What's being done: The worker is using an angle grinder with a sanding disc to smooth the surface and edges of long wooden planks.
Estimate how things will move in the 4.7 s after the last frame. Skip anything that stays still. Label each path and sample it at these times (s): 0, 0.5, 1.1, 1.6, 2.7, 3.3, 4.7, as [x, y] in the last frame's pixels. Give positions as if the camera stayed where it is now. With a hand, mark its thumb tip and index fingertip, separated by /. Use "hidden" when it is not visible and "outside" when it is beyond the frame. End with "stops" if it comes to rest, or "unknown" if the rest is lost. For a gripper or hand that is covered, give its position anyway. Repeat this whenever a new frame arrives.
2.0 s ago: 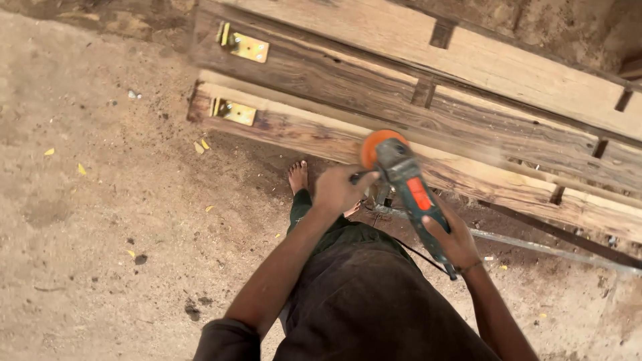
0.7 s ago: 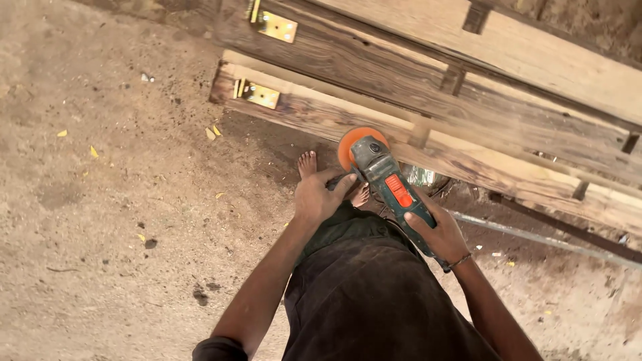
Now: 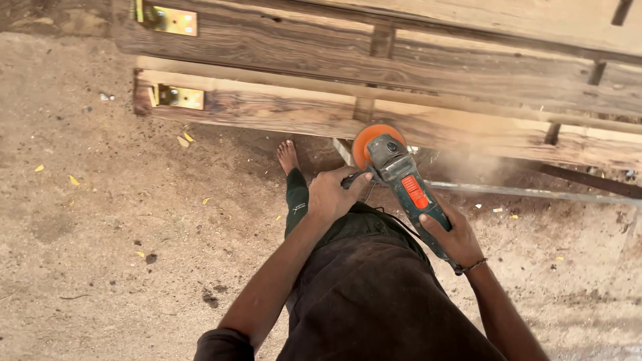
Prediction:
angle grinder with orange sanding disc: [403, 180] [464, 177] [277, 133] [369, 162] [531, 176] [469, 153] [568, 171]
left hand: [371, 178]/[360, 173] [434, 169]/[421, 163] [249, 148]/[245, 149] [334, 163]/[327, 160] [507, 170]/[487, 167] [444, 157]/[427, 150] [542, 163]/[523, 159]
right hand: [421, 216]/[427, 188] [476, 216]/[476, 194] [315, 164]/[317, 130] [395, 194]/[401, 162] [549, 212]/[545, 184] [492, 185]/[487, 154] [582, 208]/[577, 185]

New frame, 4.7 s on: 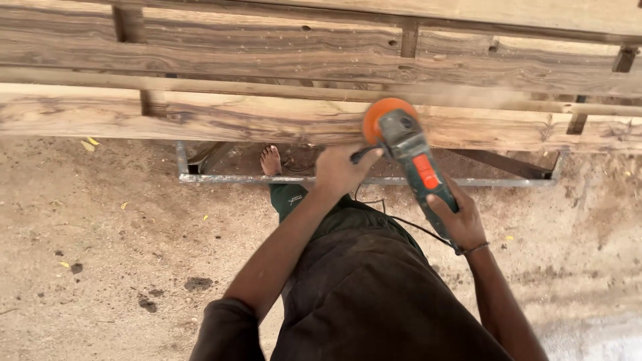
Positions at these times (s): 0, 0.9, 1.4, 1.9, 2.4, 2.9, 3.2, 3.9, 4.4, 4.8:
angle grinder with orange sanding disc: [413, 160] [326, 165] [391, 176] [422, 176] [485, 184] [354, 146] [342, 134] [442, 144] [483, 143] [507, 159]
left hand: [379, 153]/[370, 150] [289, 172]/[283, 166] [357, 175]/[349, 169] [390, 172]/[380, 166] [459, 171]/[441, 167] [323, 148]/[313, 143] [308, 141]/[299, 137] [412, 141]/[400, 139] [455, 138]/[439, 137] [484, 148]/[465, 144]
right hand: [428, 198]/[433, 173] [349, 198]/[353, 165] [412, 213]/[420, 185] [441, 212]/[447, 184] [498, 222]/[498, 199] [378, 185]/[384, 154] [369, 172]/[374, 142] [463, 178]/[465, 153] [502, 177]/[503, 152] [517, 194]/[514, 178]

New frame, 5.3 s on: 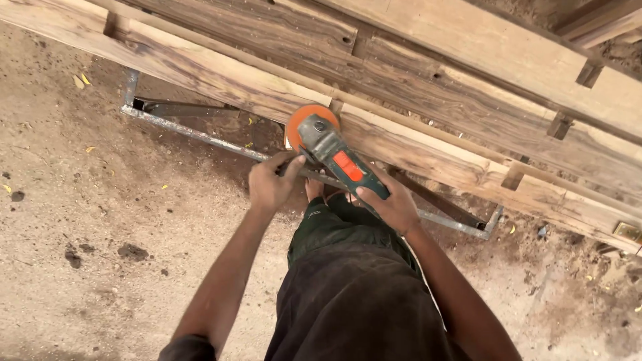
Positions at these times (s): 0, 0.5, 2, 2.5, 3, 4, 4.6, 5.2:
angle grinder with orange sanding disc: [335, 156] [411, 189] [463, 193] [377, 206] [438, 219] [477, 256] [459, 231] [476, 234]
left hand: [305, 158]/[297, 154] [379, 182]/[371, 177] [452, 216]/[440, 198] [354, 208]/[343, 202] [409, 210]/[400, 204] [460, 240]/[445, 233] [441, 225]/[428, 216] [453, 225]/[439, 220]
right hand: [362, 192]/[372, 164] [426, 225]/[436, 199] unknown

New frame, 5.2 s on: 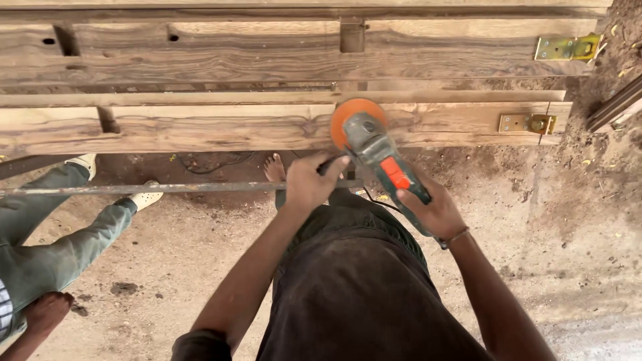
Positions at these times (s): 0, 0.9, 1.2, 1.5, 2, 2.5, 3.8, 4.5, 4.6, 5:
angle grinder with orange sanding disc: [382, 160] [425, 166] [406, 164] [445, 162] [467, 168] [451, 151] [413, 139] [453, 161] [457, 166] [444, 164]
left hand: [346, 160]/[339, 159] [397, 163]/[385, 159] [374, 161]/[364, 160] [411, 155]/[399, 155] [444, 157]/[425, 156] [438, 129]/[416, 126] [398, 120]/[382, 118] [443, 140]/[423, 135] [450, 145]/[429, 141] [441, 143]/[421, 137]
right hand: [397, 191]/[402, 163] [439, 200]/[441, 173] [422, 195]/[425, 164] [458, 194]/[457, 168] [469, 202]/[472, 179] [451, 182]/[455, 166] [416, 171]/[415, 155] [450, 192]/[447, 178] [454, 196]/[451, 186] [443, 192]/[439, 181]

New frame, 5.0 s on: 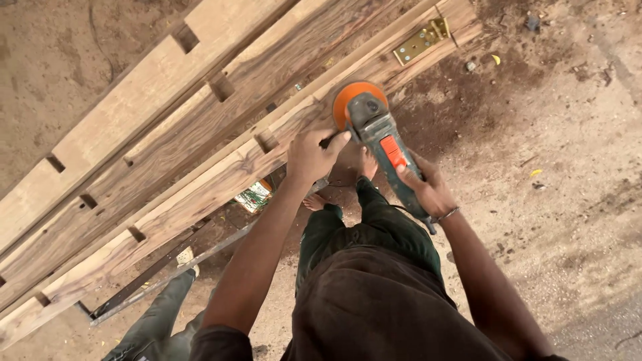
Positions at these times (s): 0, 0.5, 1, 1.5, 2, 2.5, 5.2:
angle grinder with orange sanding disc: [381, 140] [339, 157] [302, 185] [347, 170] [437, 158] [405, 141] [419, 93]
long notched wooden plank with brass brackets: [138, 237] [138, 237] [138, 237] [138, 237] [131, 235] [103, 239] [125, 238]
left hand: [349, 134]/[338, 135] [305, 156]/[299, 163] [268, 193]/[263, 196] [258, 202]/[255, 194] [174, 194]/[185, 190] [160, 207]/[166, 209] [170, 196]/[195, 207]
right hand: [398, 167]/[405, 149] [355, 181]/[359, 158] [328, 194]/[335, 175] [352, 217]/[353, 187] [410, 185]/[422, 159] [394, 179]/[403, 152] [422, 134]/[421, 108]

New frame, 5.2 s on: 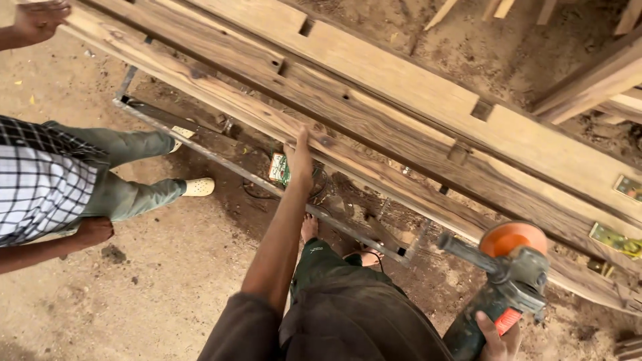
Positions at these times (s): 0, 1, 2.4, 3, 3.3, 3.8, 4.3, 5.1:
angle grinder with orange sanding disc: [505, 293] [413, 224] [397, 218] [440, 232] [353, 181] [326, 169] [385, 207] [436, 258]
long notched wooden plank with brass brackets: [269, 120] [242, 105] stops
left hand: [306, 130]/[285, 143] [368, 216]/[359, 218] [352, 208]/[347, 209] [396, 217]/[389, 215] [320, 177]/[316, 171] [283, 164]/[281, 160] [343, 198]/[338, 193] [396, 244]/[391, 236]
right hand: [480, 313]/[490, 297] [423, 258]/[432, 227] [413, 263]/[430, 228] [458, 275]/[471, 244] [368, 218]/[380, 187] [349, 209]/[365, 181] [407, 255]/[422, 221] [458, 314]/[473, 278]

